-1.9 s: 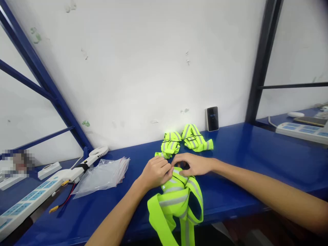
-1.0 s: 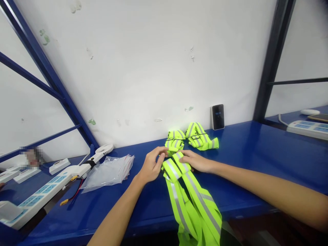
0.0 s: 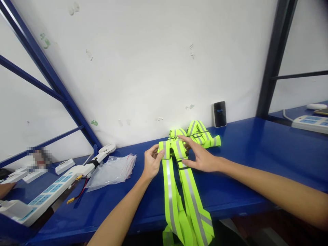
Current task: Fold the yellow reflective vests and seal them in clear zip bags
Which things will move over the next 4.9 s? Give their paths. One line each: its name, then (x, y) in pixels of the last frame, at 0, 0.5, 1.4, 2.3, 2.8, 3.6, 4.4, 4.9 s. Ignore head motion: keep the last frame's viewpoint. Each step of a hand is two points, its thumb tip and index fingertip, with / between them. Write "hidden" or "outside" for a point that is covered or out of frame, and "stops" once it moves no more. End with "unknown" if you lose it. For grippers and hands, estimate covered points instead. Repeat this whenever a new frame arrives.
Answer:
left hand: (165, 150)/(166, 145) (165, 150)/(165, 142) (170, 151)/(170, 146) (177, 155)/(175, 149) (178, 158)/(177, 148) (177, 159)/(174, 150) (176, 156)/(173, 146) (167, 154)/(169, 145)
right hand: (182, 160)/(177, 137) (187, 160)/(172, 150) (178, 149)/(175, 150) (178, 154)/(174, 149) (180, 155)/(173, 149) (177, 158)/(173, 146) (177, 157)/(172, 147) (177, 155)/(175, 147)

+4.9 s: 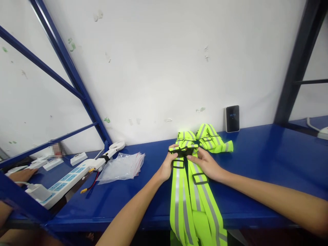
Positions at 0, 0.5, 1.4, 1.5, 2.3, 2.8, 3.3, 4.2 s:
yellow reflective strap vest: (193, 193) (195, 196) (190, 192) (189, 192) (196, 194) (197, 195) (192, 190) (189, 186)
left hand: (177, 155)/(179, 146) (188, 159)/(186, 148) (181, 154)/(176, 141) (180, 154)/(176, 143) (180, 155)/(175, 146) (182, 157)/(178, 151) (184, 157)/(186, 155) (178, 151)/(182, 147)
right hand: (188, 156)/(185, 149) (189, 154)/(188, 145) (192, 148)/(191, 137) (191, 149)/(186, 141) (189, 160)/(185, 151) (189, 154)/(184, 145) (190, 155)/(186, 139) (190, 152)/(188, 141)

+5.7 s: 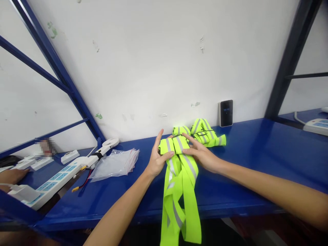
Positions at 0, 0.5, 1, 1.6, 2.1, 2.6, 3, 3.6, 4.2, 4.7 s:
yellow reflective strap vest: (178, 178) (176, 172) (175, 164) (175, 164) (179, 165) (174, 163) (175, 162) (176, 152) stops
left hand: (174, 152)/(162, 131) (177, 153)/(173, 141) (175, 149)/(170, 140) (172, 147)/(167, 139) (173, 148)/(167, 140) (172, 150)/(171, 143) (167, 156)/(172, 143) (178, 157)/(177, 145) (176, 158)/(175, 145) (179, 156)/(175, 146)
right hand: (183, 149)/(181, 134) (183, 150)/(179, 143) (184, 152)/(181, 138) (183, 149)/(182, 145) (182, 148)/(177, 146) (183, 154)/(178, 138) (185, 150)/(178, 137) (186, 150)/(182, 130) (183, 153)/(179, 133) (183, 152)/(180, 134)

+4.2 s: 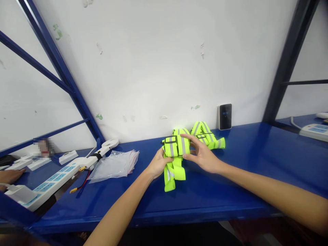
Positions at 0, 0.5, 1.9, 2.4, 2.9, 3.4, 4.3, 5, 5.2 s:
left hand: (176, 160)/(175, 147) (179, 158)/(175, 148) (180, 157)/(172, 139) (179, 166)/(181, 154) (181, 165)/(182, 152) (182, 162)/(182, 150) (175, 151)/(175, 147) (180, 160)/(177, 144) (180, 165)/(180, 152)
right hand: (183, 155)/(179, 135) (183, 154)/(180, 136) (181, 157)/(178, 144) (185, 145)/(182, 140) (184, 155)/(177, 147) (188, 153)/(178, 148) (188, 165)/(175, 148) (184, 146)/(178, 136) (183, 149)/(177, 139)

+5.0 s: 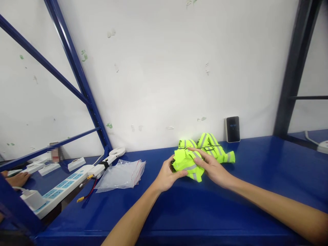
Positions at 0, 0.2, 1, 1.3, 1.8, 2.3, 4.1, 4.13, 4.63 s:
yellow reflective strap vest: (188, 165) (188, 167) (186, 175) (185, 172) (186, 173) (187, 174) (192, 171) stops
left hand: (190, 173)/(186, 156) (190, 178)/(189, 164) (188, 186)/(180, 152) (187, 178)/(181, 153) (189, 179)/(180, 151) (188, 182)/(183, 154) unknown
right hand: (194, 159)/(187, 148) (193, 161)/(185, 150) (192, 171)/(181, 156) (192, 166)/(184, 157) (191, 168)/(182, 153) (191, 170)/(181, 161) (192, 157)/(187, 159) stops

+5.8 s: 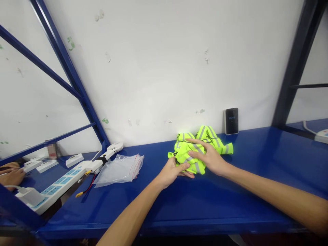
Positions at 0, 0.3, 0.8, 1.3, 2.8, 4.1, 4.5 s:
clear zip bag: hidden hidden hidden hidden hidden (127, 160) (151, 160)
left hand: (191, 165)/(190, 160) (189, 165)/(190, 159) (190, 172)/(191, 163) (191, 164)/(190, 154) (188, 165)/(184, 154) (135, 166)/(137, 147) (162, 170)/(168, 145)
right hand: (188, 153)/(184, 142) (188, 158)/(181, 149) (188, 164)/(182, 149) (190, 153)/(183, 145) (189, 169)/(181, 148) (188, 159)/(183, 145) (192, 151)/(187, 138)

